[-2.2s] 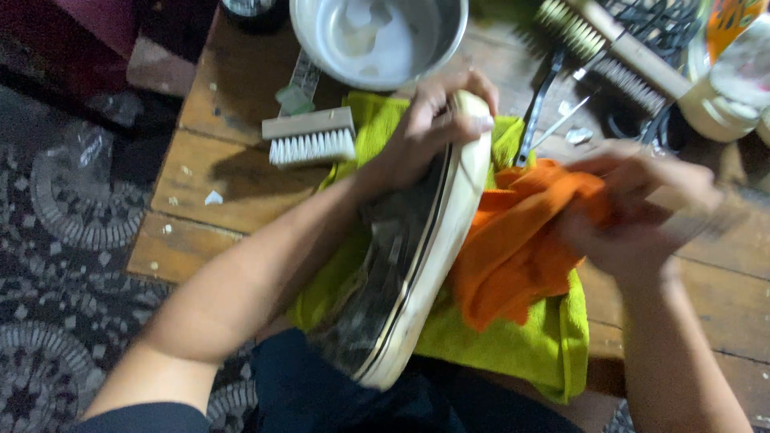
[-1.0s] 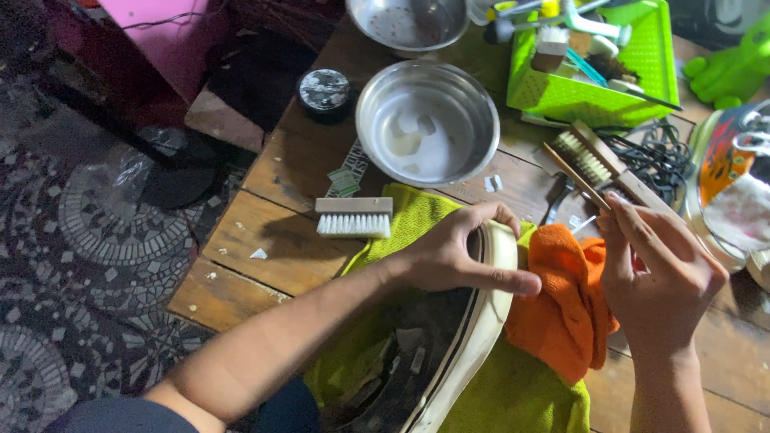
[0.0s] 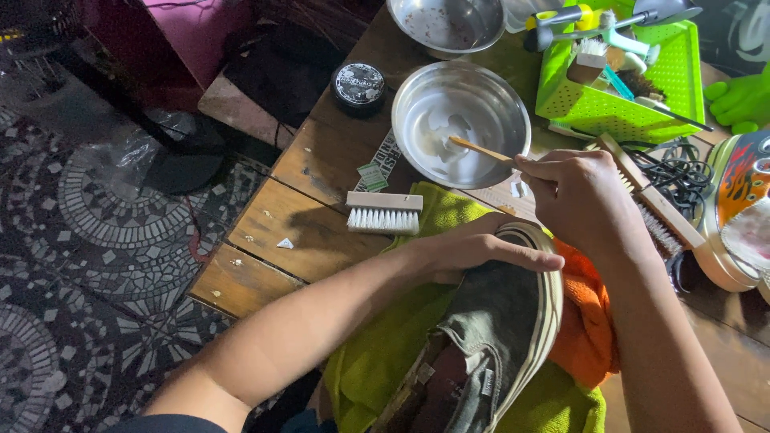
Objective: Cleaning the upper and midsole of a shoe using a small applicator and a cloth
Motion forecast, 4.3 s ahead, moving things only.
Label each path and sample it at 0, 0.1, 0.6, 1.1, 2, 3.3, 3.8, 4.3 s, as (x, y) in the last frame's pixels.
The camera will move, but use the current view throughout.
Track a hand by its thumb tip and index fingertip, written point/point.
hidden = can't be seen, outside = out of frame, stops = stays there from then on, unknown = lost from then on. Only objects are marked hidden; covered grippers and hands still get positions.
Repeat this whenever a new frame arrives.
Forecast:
dark grey slip-on sneaker: (487, 337) (495, 338) (507, 340) (512, 346) (451, 315) (455, 301) (451, 301) (456, 323)
wooden toothbrush: (499, 158) (502, 157) (502, 159) (510, 157) (563, 174) (617, 205) (640, 272) (629, 321)
left hand: (560, 267)/(534, 262) (559, 272)/(549, 268) (556, 280)/(568, 276) (559, 290)/(553, 276) (550, 209)/(562, 233) (513, 192)/(544, 189) (539, 190)/(543, 209) (547, 206)/(538, 223)
right hand: (535, 172)/(514, 161) (541, 174)/(515, 163) (537, 177)/(512, 170) (546, 177)/(528, 178) (601, 202)/(576, 186) (638, 212)/(642, 223) (668, 264)/(660, 286) (664, 293)/(644, 308)

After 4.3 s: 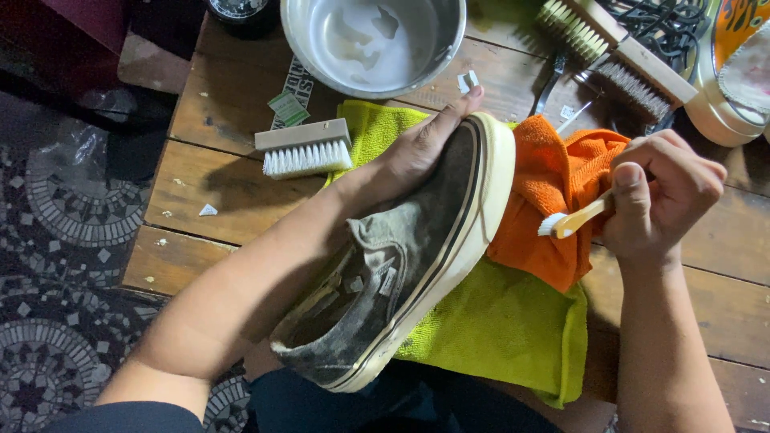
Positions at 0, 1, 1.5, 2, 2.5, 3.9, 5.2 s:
dark grey slip-on sneaker: (403, 253) (423, 251) (428, 247) (424, 247) (427, 248) (426, 253) (403, 259)
wooden toothbrush: (596, 208) (568, 204) (564, 201) (565, 204) (564, 198) (558, 181) (549, 147)
left hand: (474, 89)/(485, 115) (485, 113)/(512, 108) (484, 115)/(523, 132) (476, 120)/(502, 147) (479, 119)/(512, 142) (474, 107)/(489, 84) (484, 102)/(510, 134)
right hand: (630, 166)/(615, 188) (588, 184)/(585, 186) (581, 174)/(587, 184) (582, 173)/(587, 181) (578, 170)/(584, 183) (568, 157)/(569, 173) (556, 152)/(569, 183)

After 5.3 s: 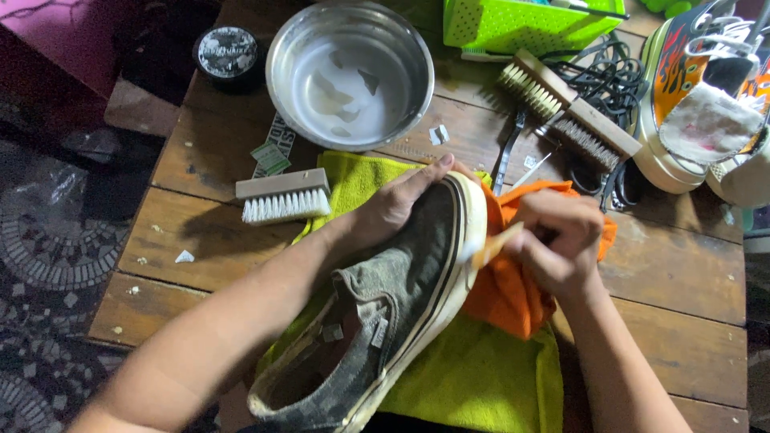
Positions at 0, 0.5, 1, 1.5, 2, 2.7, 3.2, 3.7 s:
wooden toothbrush: (505, 238) (504, 223) (517, 217) (524, 210) (516, 233) (512, 265) (522, 233) (514, 221)
right hand: (508, 224)/(529, 239) (513, 222)/(533, 239) (522, 217)/(532, 235) (526, 215)/(553, 241) (525, 245)/(543, 246) (519, 266)/(535, 249) (527, 242)/(541, 245) (521, 223)/(535, 241)

